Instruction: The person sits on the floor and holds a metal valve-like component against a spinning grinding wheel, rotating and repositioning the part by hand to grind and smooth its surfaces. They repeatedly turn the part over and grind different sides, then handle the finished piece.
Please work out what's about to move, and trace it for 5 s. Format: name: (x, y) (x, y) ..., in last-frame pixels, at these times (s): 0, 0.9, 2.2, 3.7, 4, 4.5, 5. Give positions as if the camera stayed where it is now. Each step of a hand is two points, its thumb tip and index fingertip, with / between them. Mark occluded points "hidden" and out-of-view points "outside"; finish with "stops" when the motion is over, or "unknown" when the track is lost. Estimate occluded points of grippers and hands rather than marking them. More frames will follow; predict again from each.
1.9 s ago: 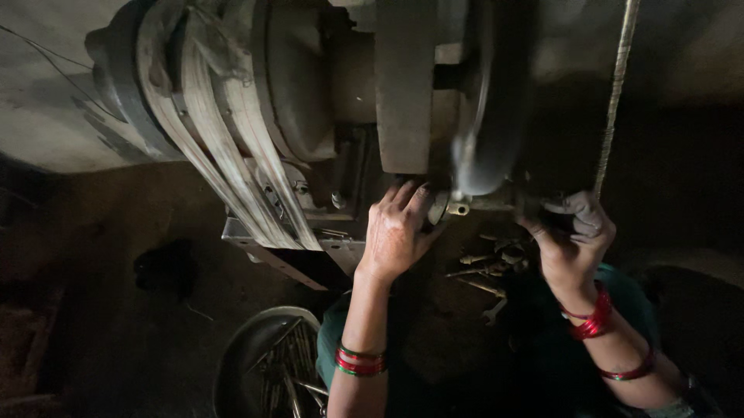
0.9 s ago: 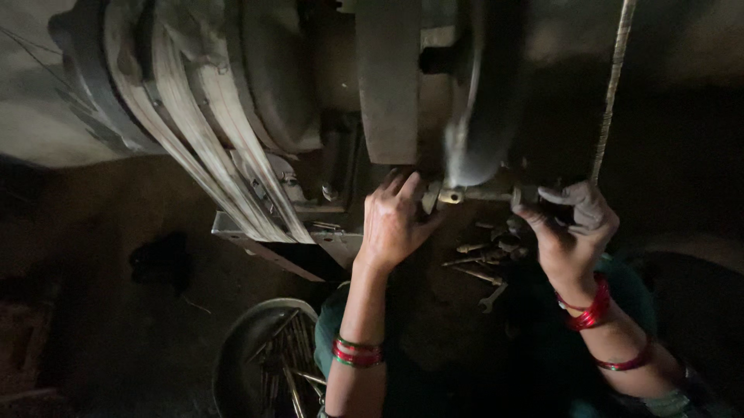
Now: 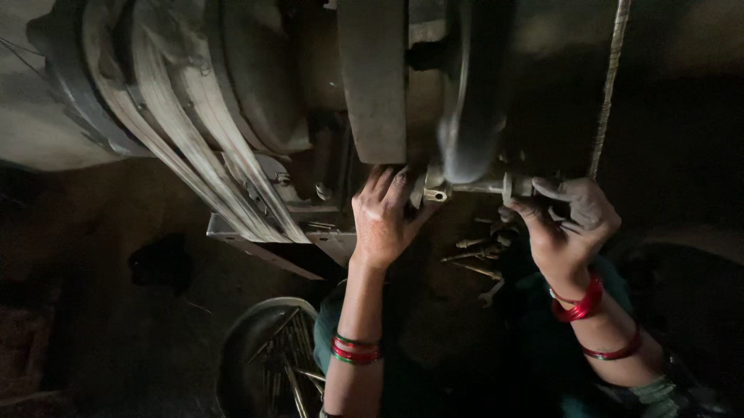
brass valve-like component on a metal spindle: (449, 188) (446, 245) (457, 191) (452, 188) (450, 194) (452, 203) (465, 210)
left hand: (437, 199)/(416, 163) (433, 253)/(411, 214) (430, 209)/(424, 177) (446, 201)/(422, 170) (438, 208)/(409, 171) (438, 195)/(409, 172) (445, 203)/(424, 180)
right hand: (512, 197)/(541, 187) (520, 272)/(540, 264) (525, 193)/(546, 188) (520, 182)/(540, 180) (512, 207)/(533, 195) (520, 230)/(547, 218) (533, 237)/(557, 225)

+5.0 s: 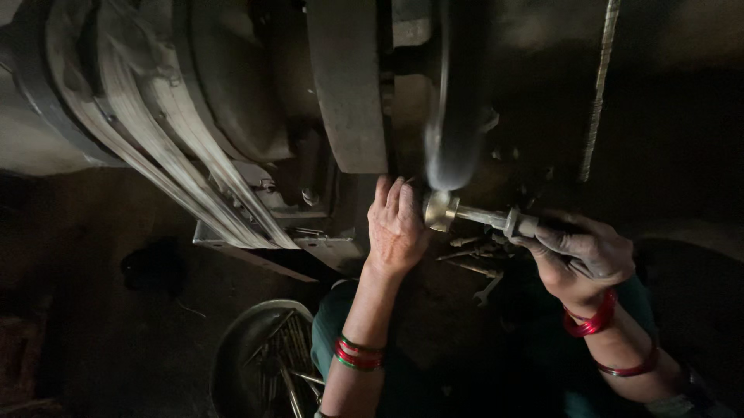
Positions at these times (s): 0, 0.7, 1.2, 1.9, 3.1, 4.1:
brass valve-like component on a metal spindle: (456, 212) (454, 199) (444, 210) (446, 196) (395, 279) (524, 397)
left hand: (436, 205)/(414, 183) (438, 214)/(422, 181) (421, 209)/(394, 179) (431, 207)/(407, 166) (363, 319)/(356, 267) (481, 409)/(492, 416)
right hand: (524, 240)/(547, 228) (520, 214)/(542, 207) (518, 235)/(539, 223) (513, 216)/(531, 205) (455, 312)/(444, 282) (551, 387)/(542, 375)

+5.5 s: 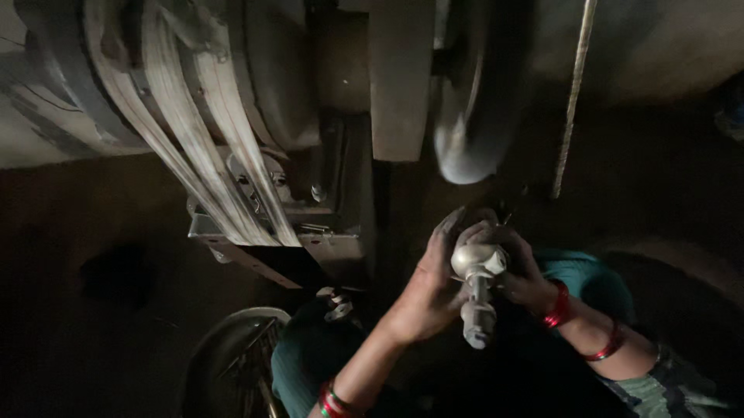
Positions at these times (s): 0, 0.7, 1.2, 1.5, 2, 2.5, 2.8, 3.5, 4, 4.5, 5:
brass valve-like component on a metal spindle: (479, 273) (469, 244) (458, 216) (447, 208) (434, 199) (437, 197) (439, 201) (436, 195) (436, 190) (441, 204) (436, 196)
left hand: (486, 289)/(463, 207) (435, 254)/(422, 224) (424, 229)/(407, 196) (407, 222)/(401, 184) (408, 215)/(397, 175) (403, 209)/(396, 177) (400, 212)/(396, 183) (398, 210)/(395, 172) (408, 206)/(396, 169) (411, 203)/(395, 172) (415, 210)/(395, 176)
right hand: (477, 269)/(471, 233) (492, 275)/(507, 232) (489, 233)/(518, 200) (487, 224)/(503, 196) (470, 225)/(492, 199) (471, 229)/(497, 203) (471, 234)/(501, 205) (465, 229)/(506, 199) (469, 221)/(502, 197) (477, 232)/(507, 210) (478, 218)/(520, 197)

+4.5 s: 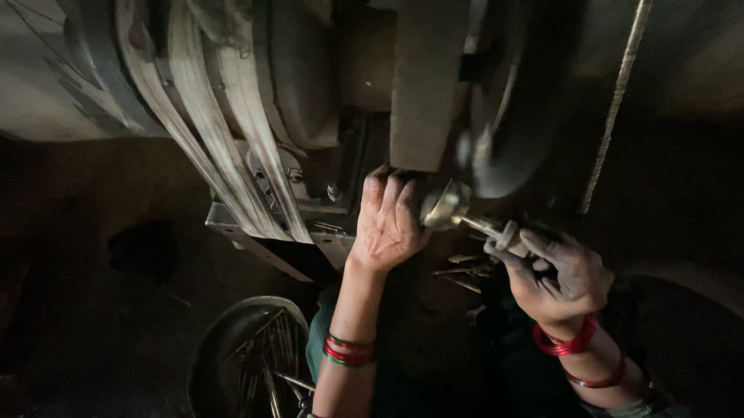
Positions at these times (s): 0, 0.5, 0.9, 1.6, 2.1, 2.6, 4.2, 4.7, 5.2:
brass valve-like component on a metal spindle: (459, 214) (455, 205) (460, 213) (465, 215) (460, 209) (458, 202) hidden hidden (309, 231)
left hand: (428, 210)/(414, 177) (433, 216)/(414, 180) (450, 216)/(421, 188) (450, 226)/(425, 186) (440, 222)/(424, 171) (441, 217)/(429, 158) unknown
right hand: (494, 247)/(529, 228) (496, 233)/(545, 215) (505, 235)/(538, 214) (500, 249)/(565, 234) (490, 252)/(525, 231) (488, 247)/(531, 223) unknown

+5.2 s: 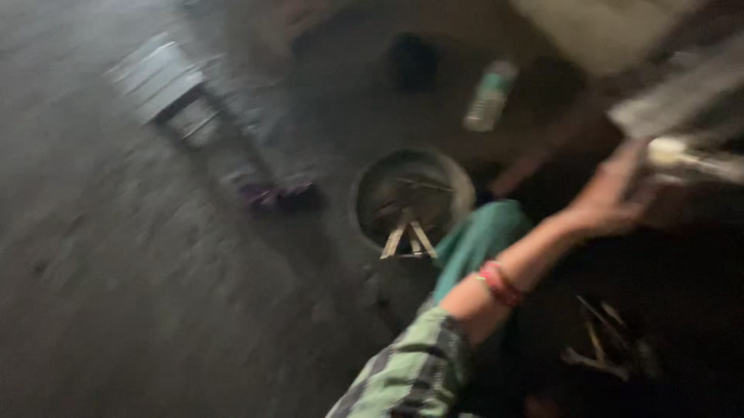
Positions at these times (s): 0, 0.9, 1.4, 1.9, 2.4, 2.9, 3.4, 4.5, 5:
brass valve-like component on a metal spindle: (680, 157) (683, 185) (665, 182) (649, 179) (735, 267) outside outside outside outside
left hand: (683, 170)/(677, 114) (660, 199)/(662, 160) unknown
right hand: (708, 166)/outside (506, 352)/(513, 335) unknown

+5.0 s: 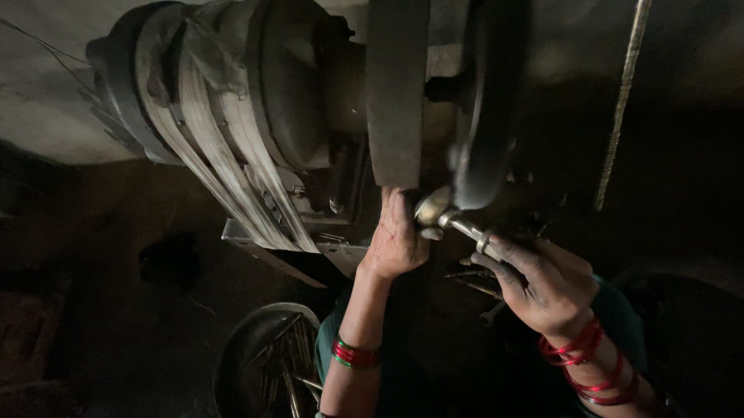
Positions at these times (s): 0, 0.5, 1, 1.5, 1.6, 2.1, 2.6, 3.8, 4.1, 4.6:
brass valve-like component on a metal spindle: (445, 216) (451, 210) (454, 208) (455, 203) (456, 202) (458, 198) (457, 193) (455, 195) (455, 193) (455, 223)
left hand: (435, 225)/(408, 186) (433, 225)/(419, 181) (446, 223)/(424, 168) (436, 220)/(426, 157) (437, 221)/(429, 159) (443, 213)/(433, 157) (450, 212)/(446, 167) (457, 213)/(449, 178) (454, 209)/(447, 176) (443, 241)/(421, 199)
right hand: (480, 257)/(496, 230) (487, 250)/(509, 227) (497, 242)/(513, 222) (498, 233)/(514, 217) (499, 231)/(513, 217) (497, 218)/(508, 209) (499, 213)/(513, 214) (504, 209)/(511, 213) (503, 205)/(510, 210) (508, 245)/(519, 230)

